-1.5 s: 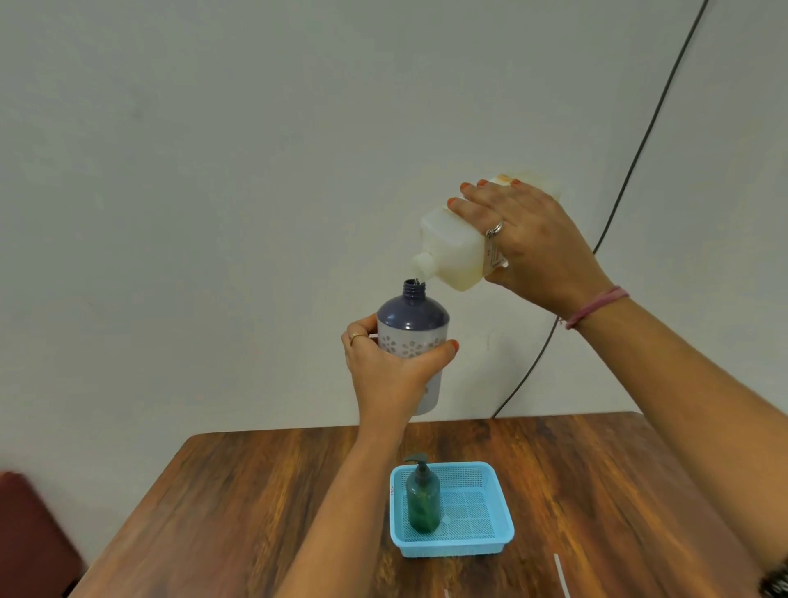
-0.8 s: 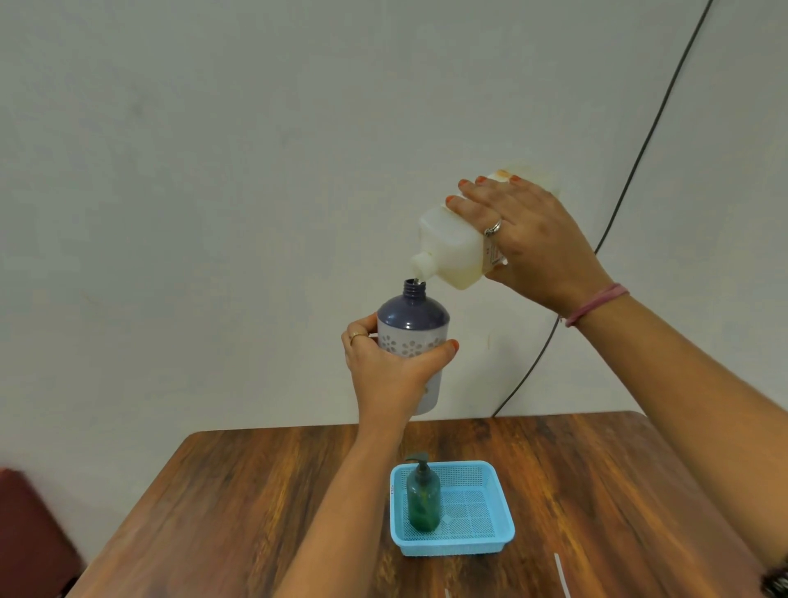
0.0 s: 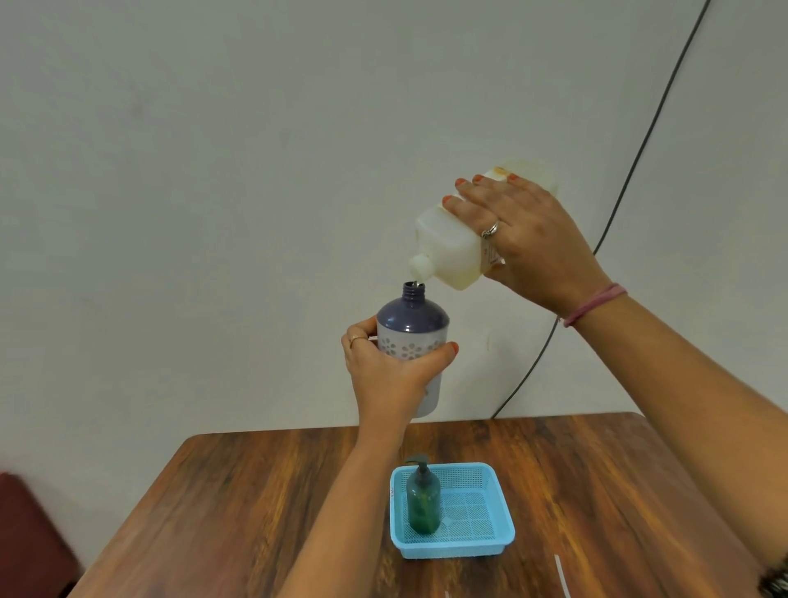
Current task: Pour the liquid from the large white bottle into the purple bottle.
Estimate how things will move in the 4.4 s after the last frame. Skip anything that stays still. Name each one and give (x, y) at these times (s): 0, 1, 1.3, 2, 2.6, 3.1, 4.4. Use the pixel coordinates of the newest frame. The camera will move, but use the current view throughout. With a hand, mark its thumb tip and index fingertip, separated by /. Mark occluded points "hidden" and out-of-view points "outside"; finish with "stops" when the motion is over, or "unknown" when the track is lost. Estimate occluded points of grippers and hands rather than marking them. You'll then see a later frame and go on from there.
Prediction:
purple bottle: (412, 348) (414, 349) (415, 350) (413, 357) (399, 395) (391, 487) outside
large white bottle: (480, 228) (477, 231) (478, 239) (470, 267) (479, 329) (513, 453) outside
left hand: (452, 348)/(387, 318) (455, 351)/(388, 318) (456, 350)/(389, 320) (456, 358)/(388, 327) (441, 401)/(376, 365) (429, 502)/(371, 458) outside/(371, 579)
right hand: (483, 253)/(458, 197) (480, 255)/(454, 199) (481, 267)/(459, 206) (476, 297)/(463, 227) (462, 367)/(477, 303) (485, 471)/(518, 430) outside

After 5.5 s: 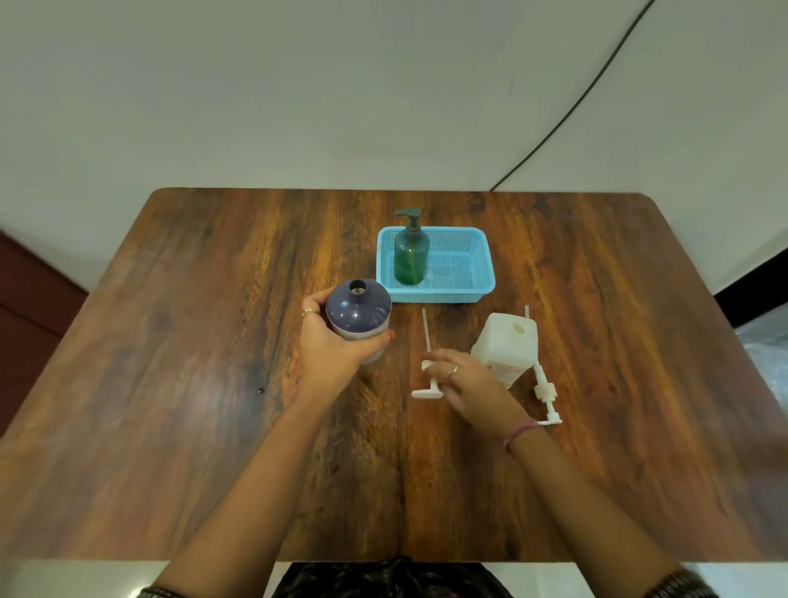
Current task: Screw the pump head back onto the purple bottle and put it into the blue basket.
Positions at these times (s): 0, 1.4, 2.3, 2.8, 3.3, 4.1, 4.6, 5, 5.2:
purple bottle: (359, 317) (377, 241) (351, 156) (335, 157) (343, 166) (352, 172) (355, 161) (362, 160) (377, 160)
small white pump head: (430, 366) (390, 84) outside outside outside outside outside outside (381, 25)
left hand: (393, 337)/(338, 291) (423, 263)/(359, 202) (411, 170)/(328, 107) (396, 173)/(312, 107) (401, 182)/(318, 115) (418, 191)/(324, 119) (376, 201)/(363, 133) (390, 195)/(368, 129) (405, 200)/(376, 132)
right hand: (441, 379)/(422, 370) (399, 115)/(380, 99) (322, 77)/(345, 21) (325, 42)/(324, 2) (320, 69)/(345, 22) (330, 65)/(331, 33) (342, 21)/outside (354, 35)/(345, 4) (354, 96)/(383, 41)

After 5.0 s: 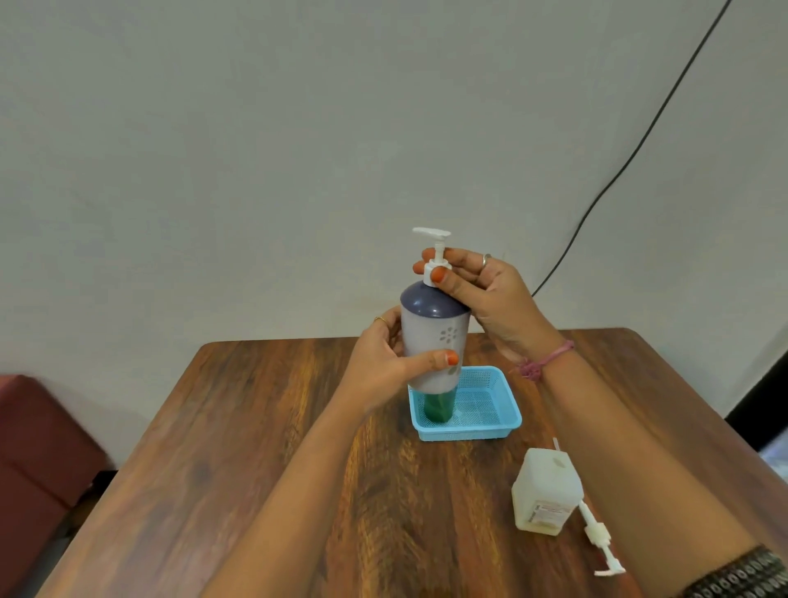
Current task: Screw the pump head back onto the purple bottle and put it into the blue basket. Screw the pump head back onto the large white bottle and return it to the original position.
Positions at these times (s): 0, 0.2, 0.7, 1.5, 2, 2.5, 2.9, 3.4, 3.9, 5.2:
purple bottle: (435, 337) (444, 336) (489, 342) (496, 368) (500, 371) (517, 387) stops
large white bottle: (547, 491) (547, 491) (547, 491) (547, 491) (547, 491) (547, 491) (543, 487) (502, 454) (473, 418) (506, 364)
small white pump head: (437, 260) (457, 270) (495, 300) (485, 361) (488, 365) (492, 365) (492, 365) (492, 365) (492, 365) hidden
long white pump head with cream collar: (595, 530) (595, 530) (595, 530) (595, 530) (595, 530) (595, 530) (592, 527) (612, 423) (592, 249) (525, 278)
left hand: (456, 360)/(430, 312) (465, 362)/(432, 312) (498, 369)/(464, 325) (487, 393)/(475, 386) (492, 406)/(473, 395) (571, 524)/(524, 434) (566, 510)/(531, 449) (524, 464)/(492, 416) (502, 422)/(465, 370) (542, 356)/(488, 308)
right hand: (435, 271)/(425, 253) (436, 303)/(440, 263) (477, 352)/(484, 309) (487, 395)/(479, 361) (495, 405)/(493, 366) (611, 512)/(584, 501) (601, 554)/(573, 533) (612, 434)/(600, 410) (606, 232)/(584, 234) (533, 283)/(509, 274)

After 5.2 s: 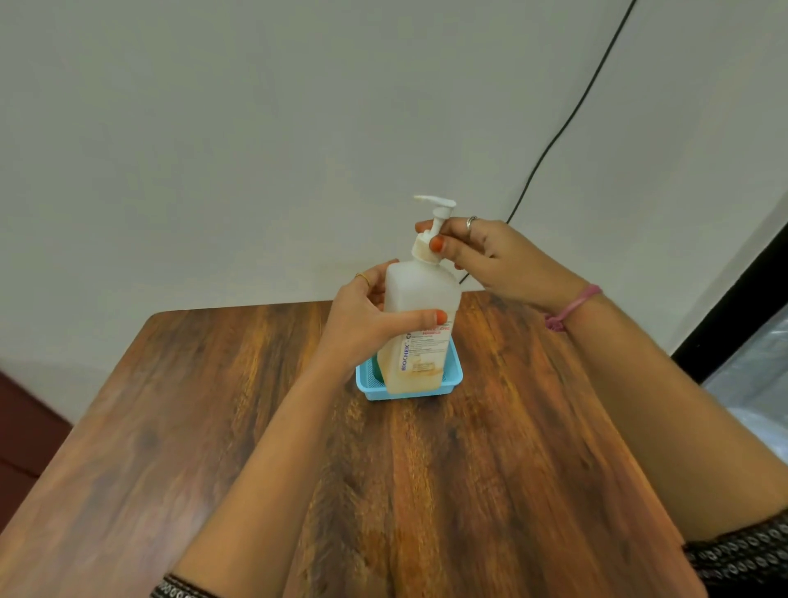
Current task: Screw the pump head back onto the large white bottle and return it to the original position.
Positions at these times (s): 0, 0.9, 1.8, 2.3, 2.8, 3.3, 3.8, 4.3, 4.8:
large white bottle: (419, 324) (411, 314) (413, 311) (420, 303) (421, 303) (418, 303) (415, 302) stops
long white pump head with cream collar: (431, 237) (422, 224) (427, 220) (433, 213) (435, 214) (432, 205) (431, 212) (434, 205) (426, 205)
left hand: (441, 315)/(402, 268) (435, 300)/(391, 251) (438, 297)/(400, 254) (445, 288)/(409, 247) (446, 290)/(406, 245) (443, 290)/(406, 244) (442, 290)/(409, 251) (444, 283)/(411, 245) (440, 281)/(406, 242)
right hand: (433, 242)/(415, 232) (423, 227)/(408, 220) (411, 236)/(415, 209) (429, 223)/(414, 206) (430, 224)/(417, 209) (435, 214)/(422, 195) (434, 228)/(421, 206) (439, 220)/(424, 198) (425, 218)/(422, 203)

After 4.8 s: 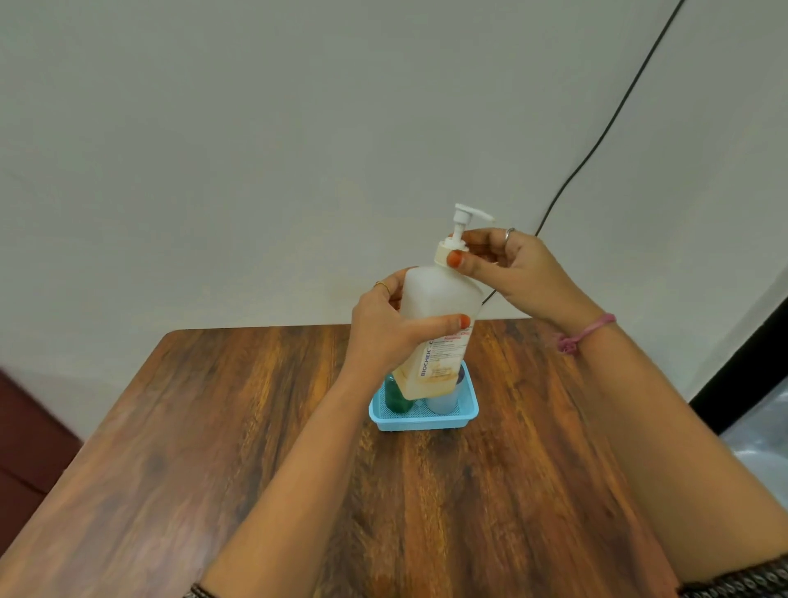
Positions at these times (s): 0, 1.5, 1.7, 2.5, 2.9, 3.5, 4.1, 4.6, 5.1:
large white bottle: (436, 332) (425, 339) (421, 339) (406, 355) (384, 369) (373, 371) (380, 361) (435, 348) (555, 328)
long white pump head with cream collar: (453, 243) (439, 255) (434, 255) (423, 266) (398, 276) (382, 283) (394, 283) (442, 271) (561, 273)
left hand: (465, 319)/(430, 277) (453, 330)/(418, 285) (450, 327)/(413, 284) (434, 349)/(402, 300) (400, 367)/(385, 316) (388, 368)/(374, 311) (404, 354)/(380, 305) (456, 341)/(423, 299) (568, 322)/(546, 297)
right hand: (452, 257)/(447, 240) (433, 266)/(421, 247) (418, 269)/(422, 251) (388, 282)/(412, 262) (379, 291)/(367, 275) (386, 261)/(362, 258) (384, 264)/(387, 266) (470, 297)/(470, 282) (585, 310)/(575, 297)

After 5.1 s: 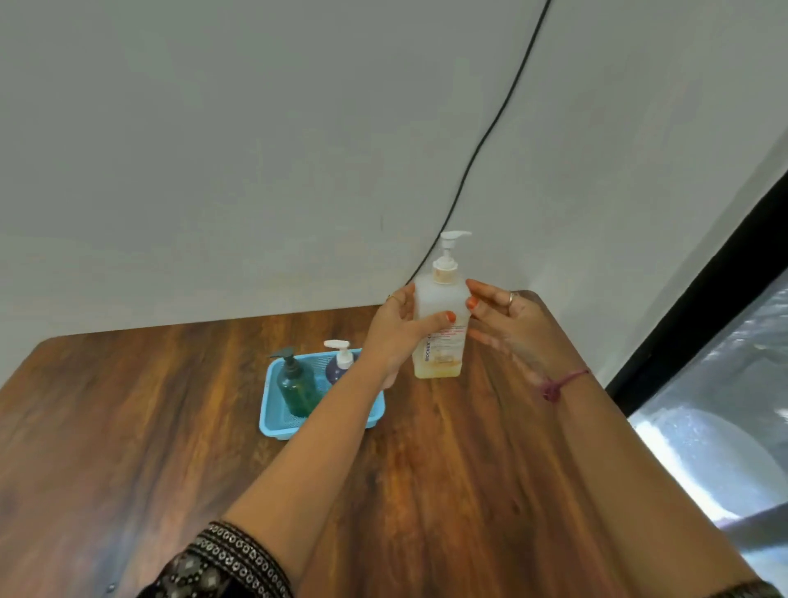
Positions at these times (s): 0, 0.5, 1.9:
large white bottle: (441, 324) (534, 307) (537, 308)
long white pump head with cream collar: (446, 259) (538, 266) (541, 281)
left hand: (453, 318)/(432, 288) (533, 295)/(511, 285) (538, 306)/(517, 299)
right hand: (470, 303)/(467, 286) (554, 295)/(551, 280) (555, 306)/(552, 290)

